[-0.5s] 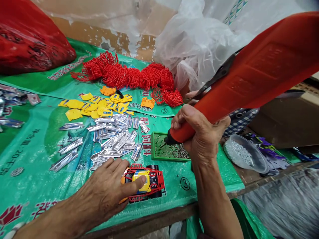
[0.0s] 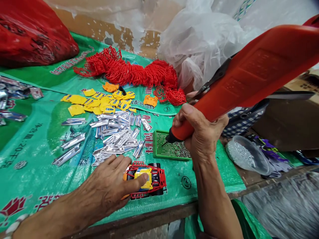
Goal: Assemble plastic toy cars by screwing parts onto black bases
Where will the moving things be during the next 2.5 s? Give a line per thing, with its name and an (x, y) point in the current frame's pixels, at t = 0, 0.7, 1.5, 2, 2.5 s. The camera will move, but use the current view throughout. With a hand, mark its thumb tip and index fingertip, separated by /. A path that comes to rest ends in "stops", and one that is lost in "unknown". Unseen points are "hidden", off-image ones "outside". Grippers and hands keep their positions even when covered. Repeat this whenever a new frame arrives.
red electric screwdriver: (242, 85) (242, 102) hidden (207, 147) (230, 124)
left hand: (121, 183)/(146, 175) (126, 183)/(145, 176) (131, 184)/(145, 176) (132, 184)/(147, 177) (128, 182)/(146, 177)
right hand: (181, 105)/(185, 115) (204, 92)/(209, 89) unknown

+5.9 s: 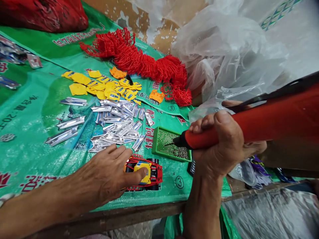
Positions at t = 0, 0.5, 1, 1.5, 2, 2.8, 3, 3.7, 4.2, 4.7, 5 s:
red electric screwdriver: hidden (255, 119) (253, 121) (248, 149) (240, 146) (247, 136) (249, 134) (290, 34) stops
red, yellow and orange toy car: (139, 173) (140, 173) (141, 173) (143, 173) (143, 172) (144, 172) (144, 172) (141, 175) (125, 188) (109, 177) (120, 174)
left hand: (127, 173)/(146, 171) (126, 175)/(145, 171) (123, 175)/(141, 160) (127, 173)/(135, 164) (129, 174)/(137, 164) (131, 175)/(137, 164) (130, 180)/(136, 164) (125, 172)/(146, 148) (121, 158)/(137, 157) unknown

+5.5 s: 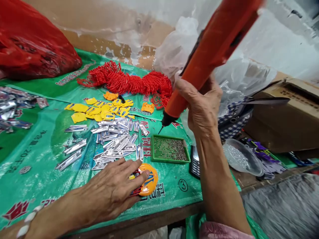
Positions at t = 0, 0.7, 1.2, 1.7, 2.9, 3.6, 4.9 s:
red electric screwdriver: (207, 56) (215, 90) (212, 93) (212, 93) (209, 139) hidden (201, 133)
left hand: (135, 190)/(148, 177) (139, 191)/(151, 177) (143, 188)/(151, 178) (142, 191)/(148, 178) (143, 189)/(148, 178) stops
right hand: (178, 75)/(181, 66) (170, 110)/(179, 101) (169, 108)/(178, 103) (170, 107)/(179, 102) (180, 135)/(187, 134) unknown

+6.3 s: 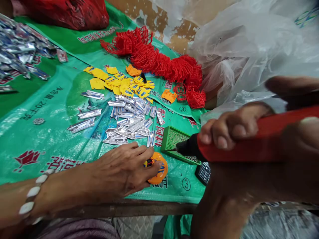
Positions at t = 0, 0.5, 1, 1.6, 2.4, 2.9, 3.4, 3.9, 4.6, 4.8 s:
red electric screwdriver: (264, 138) hidden hidden (288, 101) (286, 168) (271, 168) (256, 176) (291, 150) (286, 30) (286, 30)
left hand: (150, 177)/(160, 168) (150, 175)/(160, 166) (150, 175)/(160, 168) (149, 175)/(159, 166) (147, 176)/(156, 166) (148, 177)/(158, 166) (148, 179)/(157, 166) (147, 180)/(160, 165) (139, 179)/(157, 168) (138, 179)/(162, 167)

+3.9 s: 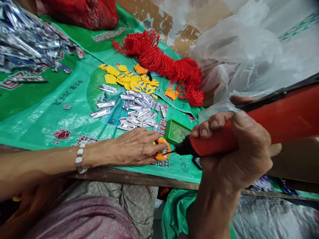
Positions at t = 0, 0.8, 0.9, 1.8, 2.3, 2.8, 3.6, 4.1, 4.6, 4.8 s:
red electric screwdriver: (257, 125) (262, 46) stops
red, yellow and orange toy car: (153, 149) (154, 150) (155, 150) (152, 136) (155, 142) (160, 142) (159, 142) (159, 142) (159, 145) (159, 146)
silver side panel: hidden hidden hidden (160, 154) (165, 147) (159, 154) stops
left hand: (154, 160)/(164, 148) (147, 159)/(161, 151) (146, 159)/(166, 150) (159, 147)/(158, 136) (158, 131)/(162, 131) (159, 136)/(168, 129) (156, 140)/(167, 129) (157, 140)/(166, 133) (157, 142)/(166, 135) (158, 141)/(166, 136)
right hand: (232, 111)/(224, 122) (151, 121)/(149, 118) (143, 119)/(146, 117) (170, 154)/(166, 151) (170, 148)/(170, 146) (169, 149)/(167, 152) (169, 147)/(165, 153) (169, 147)/(165, 151) (168, 149)/(163, 155) (168, 148)/(163, 154)

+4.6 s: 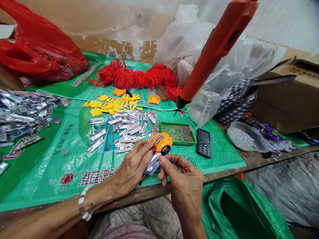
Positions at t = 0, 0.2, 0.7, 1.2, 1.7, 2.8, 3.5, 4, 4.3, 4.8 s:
red, yellow and orange toy car: (155, 153) (154, 154) (155, 155) (155, 154) (155, 148) (153, 168) (152, 171) stops
silver side panel: (153, 165) (153, 165) (153, 165) (155, 159) (156, 155) (166, 162) (154, 170) (151, 172) (155, 169) (154, 170)
left hand: (151, 152)/(158, 141) (151, 151)/(159, 142) (151, 151)/(159, 141) (157, 159)/(160, 143) (152, 148)/(148, 131) (152, 179)/(150, 160) (154, 183)/(150, 162) (151, 185)/(151, 159) (152, 185)/(151, 163) (150, 173)/(152, 156)
right hand: (158, 155)/(159, 162) (159, 154)/(159, 161) (159, 156)/(159, 161) (161, 155)/(164, 157) (153, 161)/(161, 142) (166, 169)/(161, 156) (154, 174)/(148, 169) (151, 178)/(146, 174) (154, 177)/(150, 165) (155, 173)/(152, 160)

